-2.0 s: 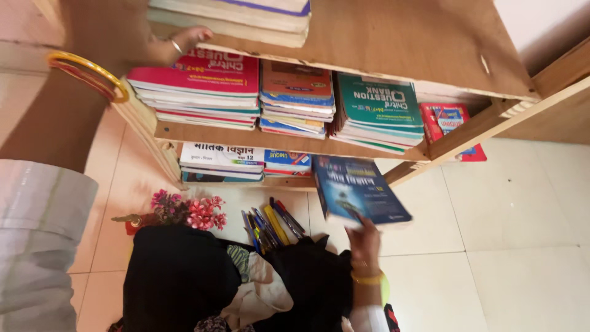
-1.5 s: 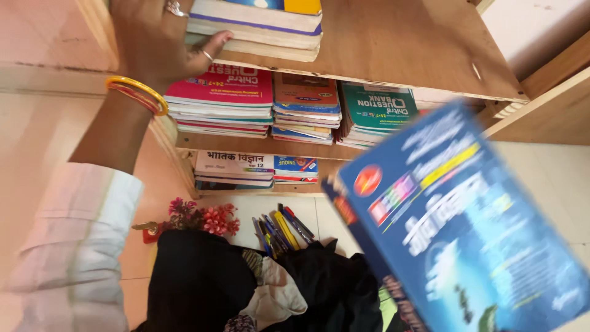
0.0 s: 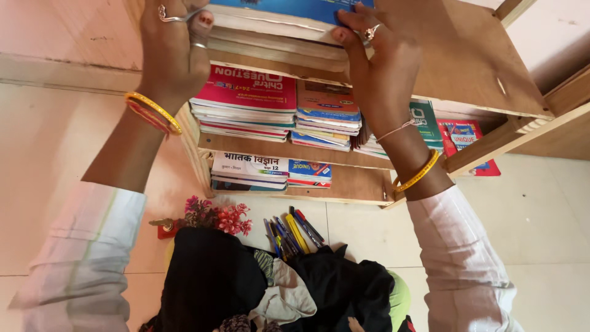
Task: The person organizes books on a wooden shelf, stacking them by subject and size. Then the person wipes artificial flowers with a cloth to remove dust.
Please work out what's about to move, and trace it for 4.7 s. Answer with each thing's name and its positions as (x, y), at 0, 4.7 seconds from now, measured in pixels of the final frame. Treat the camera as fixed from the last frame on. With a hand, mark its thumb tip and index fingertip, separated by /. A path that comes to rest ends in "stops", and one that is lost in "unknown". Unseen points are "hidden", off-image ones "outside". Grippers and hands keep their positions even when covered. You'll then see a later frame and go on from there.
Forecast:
white and navy physics textbook pair: (250, 166) (383, 293)
left hand: (202, 16)/(202, 12) (241, 67)/(215, 46)
right hand: (338, 27)/(344, 14) outside/(404, 301)

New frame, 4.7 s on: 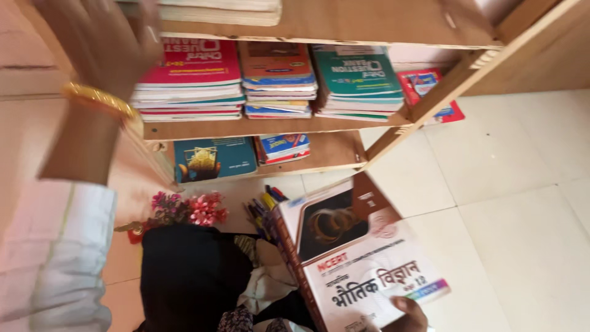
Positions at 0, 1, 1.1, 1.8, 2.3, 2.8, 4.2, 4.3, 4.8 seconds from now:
white and navy physics textbook pair: (358, 258) (471, 25) (467, 10) outside outside outside outside stops
teal mathematics textbook: (215, 159) (215, 159) (215, 159) (215, 159) (215, 159) (215, 159) (181, 151) (182, 152) (187, 145)
left hand: (153, 41)/(109, 20) (413, 25)/(384, 24) (407, 8)/(386, 9) (401, 78)/outside (390, 54)/outside (417, 14)/outside (322, 89)/(313, 39) (323, 88)/(316, 41) (328, 84)/(321, 35)
right hand: (396, 291)/(384, 261) (511, 76)/(482, 58) (522, 51)/(484, 40) (433, 74)/(501, 41) (462, 53)/(511, 24) (468, 46)/(516, 19) (226, 191)/(223, 162) (219, 184)/(218, 160) (239, 187)/(232, 175)

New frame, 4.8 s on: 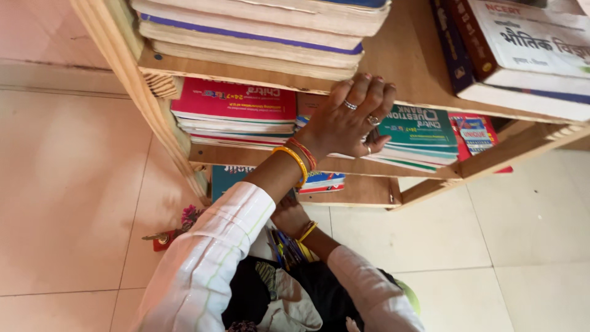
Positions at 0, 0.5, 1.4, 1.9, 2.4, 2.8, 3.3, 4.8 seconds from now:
teal mathematics textbook: (238, 181) (300, 282) (462, 327) (427, 307) (571, 151) (539, 31) (573, 33) (540, 25)
left hand: (387, 131)/(390, 84) (285, 259)/(260, 204) (342, 301)/(359, 259) (365, 273)/(373, 241) (482, 151)/(435, 76) (440, 138)/(428, 57) (490, 63)/(437, 16) (496, 78)/(471, 12)
right hand: (271, 211)/(266, 197) (347, 238)/(332, 221) outside outside/(427, 323) outside outside outside outside

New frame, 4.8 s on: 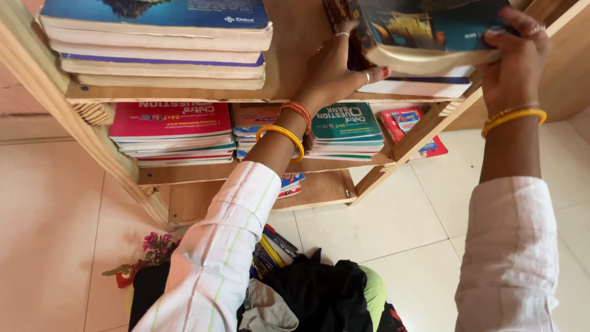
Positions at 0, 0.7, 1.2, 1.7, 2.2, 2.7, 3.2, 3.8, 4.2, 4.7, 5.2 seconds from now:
teal mathematics textbook: (429, 28) (421, 23) (418, 19) (425, 21) (427, 37) stops
blue UNIQUE booklets: (290, 184) (290, 184) (290, 184) (290, 184) (281, 186) (276, 187) (265, 186) (266, 196) (271, 222) (264, 254) (320, 233)
left hand: (387, 74)/(360, 23) (376, 66)/(355, 12) (393, 65)/(365, 22) (377, 58)/(361, 35) (312, 173)/(311, 141) (266, 214)/(254, 207) (266, 190)/(250, 185) (261, 210)/(252, 224) (258, 229)/(264, 230) (251, 251)/(251, 244) (298, 273)/(282, 209)
right hand: (499, 33)/(514, 11) (395, 58)/(392, 30) (434, 44)/(425, 36) (424, 46)/(422, 31) (371, 135)/(389, 121) (302, 178)/(308, 175) (277, 183)/(279, 185) (282, 206)/(277, 210) (295, 243)/(295, 232) (325, 300)/(323, 262) (358, 274)/(345, 243)

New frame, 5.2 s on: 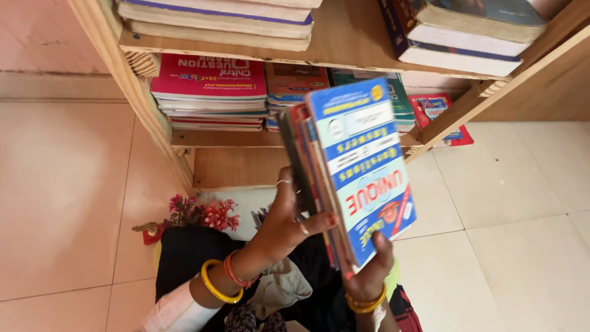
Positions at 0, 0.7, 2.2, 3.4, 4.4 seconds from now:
blue UNIQUE booklets: (361, 171) (402, 85) (263, 235) (411, 131) (361, 37)
left hand: (330, 216)/(313, 164) (297, 55)/outside (217, 249)/(247, 233) (229, 260)/(249, 245) (234, 258)/(253, 243)
right hand: (378, 234)/(364, 208) (400, 154)/(402, 135) (316, 260)/(325, 241) (435, 209)/(452, 172) (364, 107)/(374, 89)

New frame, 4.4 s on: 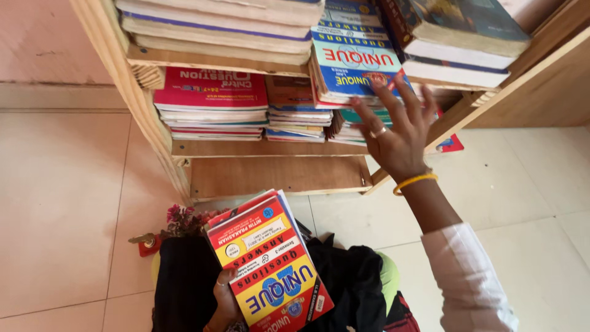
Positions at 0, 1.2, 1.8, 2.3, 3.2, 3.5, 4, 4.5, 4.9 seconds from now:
blue UNIQUE booklets: (355, 51) (338, 61) stops
red and yellow UNIQUE booklets: (269, 266) (282, 260) (292, 245) (295, 246) (374, 29) (349, 15) (344, 14) (341, 13) (354, 42)
left hand: (233, 268)/(252, 252) (244, 259)/(268, 243) (258, 241)/(274, 226) (265, 250)/(279, 233) (242, 246)/(265, 233) (239, 243)/(262, 232) (245, 246)/(267, 238) (245, 249)/(269, 241) (255, 257)/(271, 241)
right hand: (358, 115)/(366, 97) (334, 250)/(330, 222) (339, 283)/(343, 280) (345, 269)/(344, 254) (384, 61)/(388, 49) (375, 20)/(355, 31) (361, 54)/(374, 28) (355, 48)/(367, 40) (321, 236)/(320, 223)

